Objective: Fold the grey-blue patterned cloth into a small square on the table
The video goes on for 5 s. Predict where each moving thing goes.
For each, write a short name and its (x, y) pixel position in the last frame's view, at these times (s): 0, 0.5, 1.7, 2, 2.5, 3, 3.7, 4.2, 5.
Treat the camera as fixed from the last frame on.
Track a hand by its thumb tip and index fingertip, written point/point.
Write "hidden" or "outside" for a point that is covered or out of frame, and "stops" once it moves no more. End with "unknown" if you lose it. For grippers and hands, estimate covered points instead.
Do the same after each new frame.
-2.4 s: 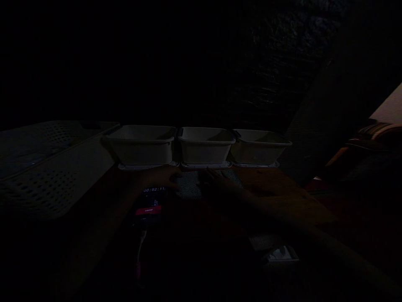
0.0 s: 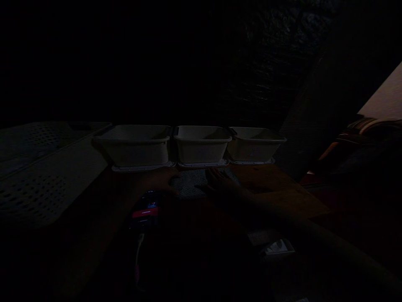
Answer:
right hand: (203, 186)/(207, 171) (179, 191)/(184, 173) (178, 189)/(181, 172) (207, 185)/(201, 173) (219, 182)/(220, 170) (210, 185)/(216, 168) (194, 189)/(198, 171) (185, 189)/(185, 174) (179, 199)/(178, 179)

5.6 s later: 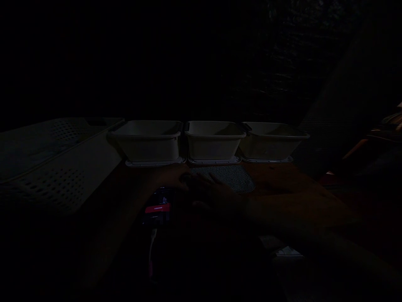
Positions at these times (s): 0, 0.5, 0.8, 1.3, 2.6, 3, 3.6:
grey-blue patterned cloth: (219, 180) (217, 180) (216, 181) (213, 181) stops
left hand: (187, 190)/(194, 180) (187, 190)/(193, 177) (187, 190)/(191, 176) (186, 190)/(192, 177) (183, 170)/(185, 169) (186, 171)/(187, 171) (186, 173)/(188, 172)
right hand: (191, 206)/(186, 184) (202, 196)/(196, 181) (220, 181)/(216, 168) (229, 185)/(225, 170) (230, 169)/(224, 166) (223, 174)/(219, 173) (216, 176)/(212, 170)

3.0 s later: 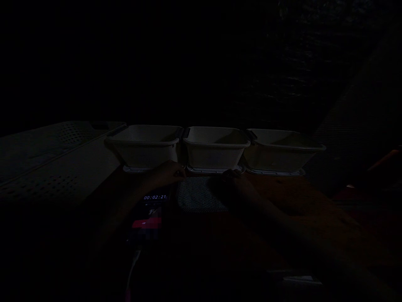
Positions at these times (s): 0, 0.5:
right hand: (224, 185)/(219, 182) (215, 187)/(212, 179)

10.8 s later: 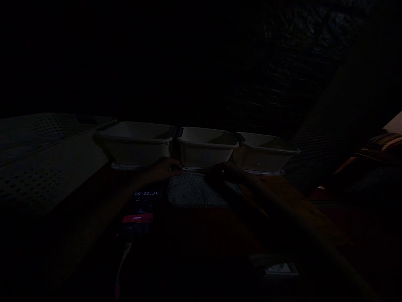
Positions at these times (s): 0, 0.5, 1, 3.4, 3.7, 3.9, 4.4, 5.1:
left hand: (182, 173)/(183, 173) (180, 173)/(180, 173) (184, 168)/(184, 166) (174, 172)/(174, 172) (176, 172)/(176, 169) (171, 191)/(173, 188) (169, 200)/(174, 198) (169, 201)/(174, 196)

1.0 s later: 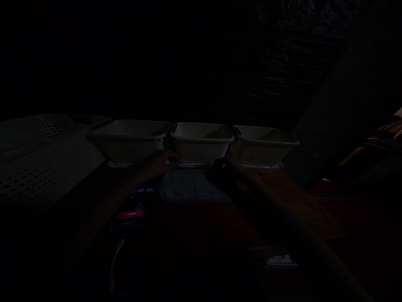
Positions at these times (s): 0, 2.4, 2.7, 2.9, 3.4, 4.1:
left hand: (180, 164)/(180, 163) (170, 168)/(171, 168) (171, 169)/(172, 165) (166, 187)/(168, 184) (165, 196)/(170, 194) (165, 197)/(170, 192)
right hand: (212, 169)/(212, 164) (224, 162)/(223, 158) (223, 160)/(222, 155) (220, 165)/(220, 160) (218, 175)/(214, 176) (188, 203)/(185, 203)

